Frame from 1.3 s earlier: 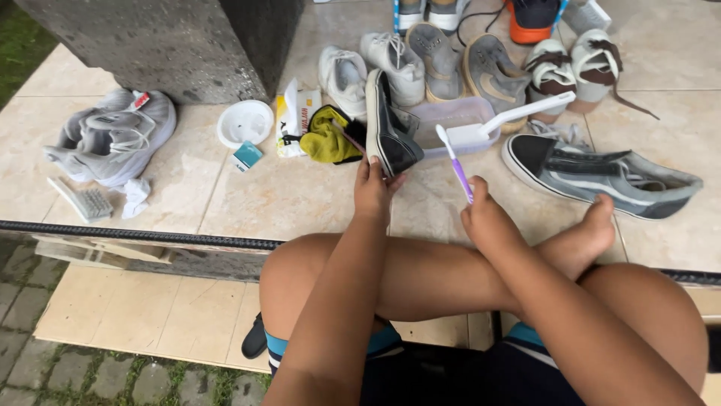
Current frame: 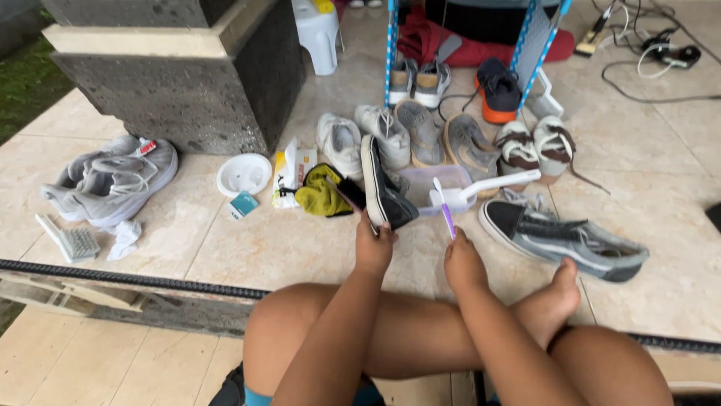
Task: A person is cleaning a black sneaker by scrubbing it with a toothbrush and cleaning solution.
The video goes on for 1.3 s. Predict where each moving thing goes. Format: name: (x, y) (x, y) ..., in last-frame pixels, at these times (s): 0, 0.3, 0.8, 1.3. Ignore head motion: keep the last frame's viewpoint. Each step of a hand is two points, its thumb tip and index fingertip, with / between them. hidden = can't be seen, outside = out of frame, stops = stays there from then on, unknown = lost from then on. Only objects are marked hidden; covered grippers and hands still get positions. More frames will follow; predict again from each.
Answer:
purple and white toothbrush: (445, 210) (436, 207) (438, 207) (429, 210)
right hand: (453, 241)/(458, 228) (446, 239)/(448, 229) (446, 242)/(448, 231) (438, 238)/(441, 243)

